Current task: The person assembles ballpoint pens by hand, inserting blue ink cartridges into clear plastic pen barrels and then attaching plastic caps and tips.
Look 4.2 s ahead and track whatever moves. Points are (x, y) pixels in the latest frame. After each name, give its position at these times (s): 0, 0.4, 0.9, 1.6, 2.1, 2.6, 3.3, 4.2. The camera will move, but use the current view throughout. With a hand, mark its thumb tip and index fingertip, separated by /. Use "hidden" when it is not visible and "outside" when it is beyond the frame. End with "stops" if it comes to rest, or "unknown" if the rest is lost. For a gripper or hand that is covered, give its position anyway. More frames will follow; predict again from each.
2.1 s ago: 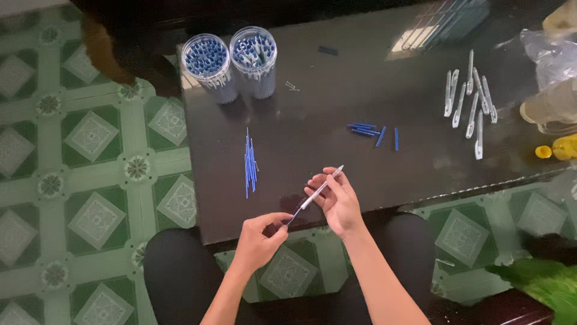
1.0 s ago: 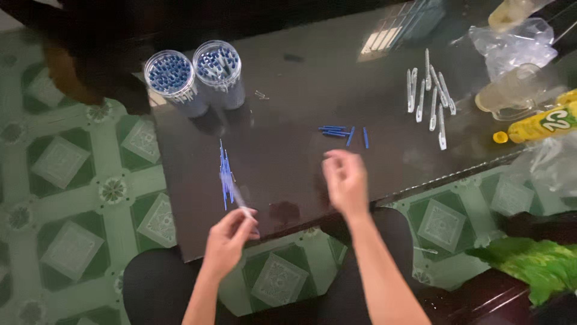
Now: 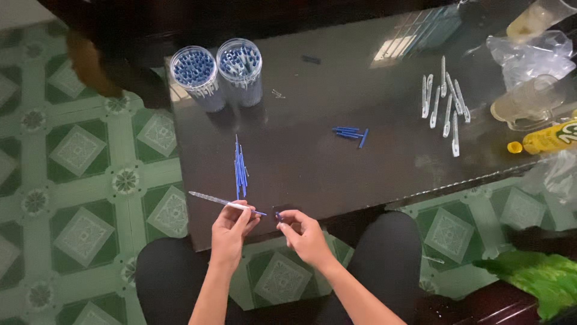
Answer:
clear pen barrel: (222, 201) (227, 205) (224, 204) (227, 206) (228, 205) (239, 209) (240, 205) (246, 202)
blue plastic pen cap: (279, 217) (285, 220) (277, 220) (285, 220) (277, 220) (277, 221) (272, 221) (278, 200)
left hand: (248, 210)/(249, 205) (255, 214)/(251, 206) (254, 213)/(250, 205) (256, 214)/(252, 207) (259, 215)/(254, 207) (262, 218)/(266, 210) (256, 215)/(265, 211) (268, 220)/(275, 211)
right hand: (282, 224)/(277, 220) (282, 224)/(283, 218) (280, 229)/(278, 220) (284, 221)/(288, 220) (281, 223)/(285, 222) (281, 222)/(284, 223) (279, 229)/(272, 221) (276, 202)/(276, 196)

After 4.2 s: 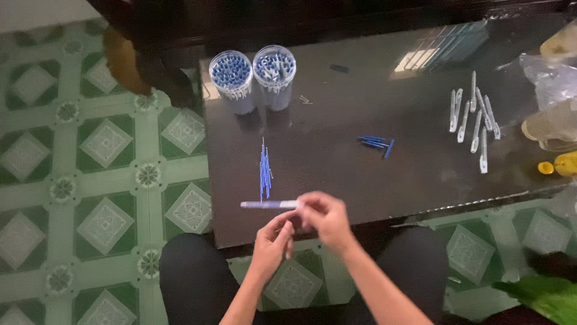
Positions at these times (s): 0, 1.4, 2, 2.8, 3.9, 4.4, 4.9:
clear pen barrel: (476, 131) (476, 131) (494, 126) (279, 172) (341, 204) (336, 206) (334, 206)
left hand: (290, 225)/(297, 216) (277, 203)/(278, 201) (258, 173)/(256, 175) (256, 195)/(255, 192) (266, 238)/(272, 232) (272, 244)/(279, 240) (273, 244)/(280, 239)
right hand: (301, 207)/(301, 201) (484, 154)/(483, 155) (474, 145)/(476, 145) (278, 181)/(281, 176) (316, 210)/(314, 211) (311, 211)/(309, 213) (309, 211)/(308, 213)

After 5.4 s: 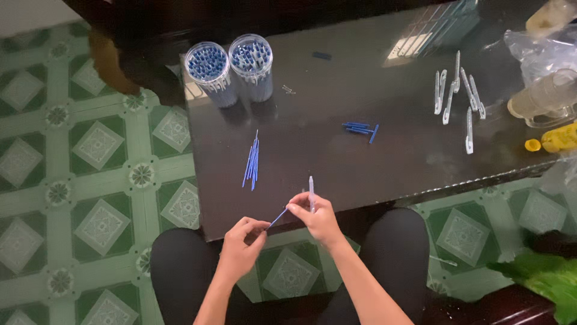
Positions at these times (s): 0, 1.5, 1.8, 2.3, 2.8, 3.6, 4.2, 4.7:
clear pen barrel: (312, 196) (296, 197) (290, 198) (207, 187) (220, 191) (219, 192) (241, 200) (244, 203)
blue ink cartridge: (278, 218) (283, 221) (287, 215) (233, 194) (241, 197) (240, 197) (247, 202) (246, 203)
blue plastic pen cap: (373, 134) (373, 134) (373, 134) (376, 133) (313, 187) (275, 210) stops
left hand: (264, 232)/(272, 226) (281, 229)/(282, 220) (286, 227)/(289, 214) (238, 196)/(237, 191) (245, 199)/(244, 194) (245, 201)/(246, 195) (267, 210)/(266, 204) (272, 213)/(271, 207)
right hand: (289, 205)/(290, 205) (290, 204)/(293, 202) (282, 208)/(289, 210) (376, 136)/(384, 136) (316, 192)/(316, 189) (284, 215)/(282, 215) (281, 214)/(279, 215) (281, 216)/(277, 217)

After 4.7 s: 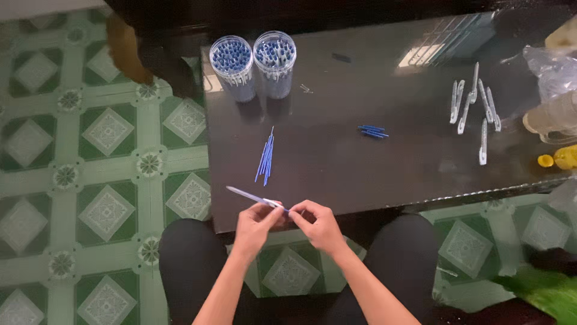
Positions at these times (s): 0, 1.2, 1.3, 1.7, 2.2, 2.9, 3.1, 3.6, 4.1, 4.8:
clear pen barrel: (255, 198) (268, 45) hidden hidden hidden hidden hidden hidden hidden hidden
clear pen barrel: (463, 114) (463, 114) (463, 114) (463, 114) (468, 120) (331, 76) (314, 88) (333, 165) (326, 197) (311, 208)
blue ink cartridge: hidden hidden hidden hidden (261, 157) (241, 203) (247, 195) (276, 199) (283, 202) (287, 208)
small metal spring: hidden hidden hidden hidden hidden hidden hidden (307, 171) (301, 198) (297, 205)
left hand: (282, 210)/(282, 204) (266, 45)/(267, 43) (272, 45)/(270, 54) (271, 129)/(267, 123) (255, 168)/(253, 166) (243, 208)/(244, 205) (246, 202)/(247, 199) (267, 205)/(271, 205) (271, 207)/(274, 206) (278, 213)/(283, 210)
right hand: (292, 213)/(288, 214) (299, 207)/(297, 209) (300, 205)/(298, 209) (418, 134)/(417, 132) (465, 134)/(464, 134) (323, 95)/(320, 99) (314, 99)/(315, 94) (313, 175)/(312, 175) (308, 203)/(305, 199) (301, 208)/(299, 201)

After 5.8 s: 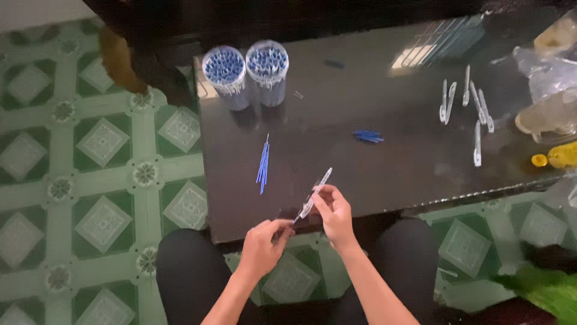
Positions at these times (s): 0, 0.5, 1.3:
clear pen barrel: (316, 192) (313, 194) (235, 191)
blue ink cartridge: (293, 222) (293, 224) (257, 215)
left hand: (289, 232)/(293, 225) (290, 232)/(293, 225) (261, 215)/(262, 208)
right hand: (316, 195)/(315, 191) (312, 198)/(313, 196) (360, 145)/(359, 141)

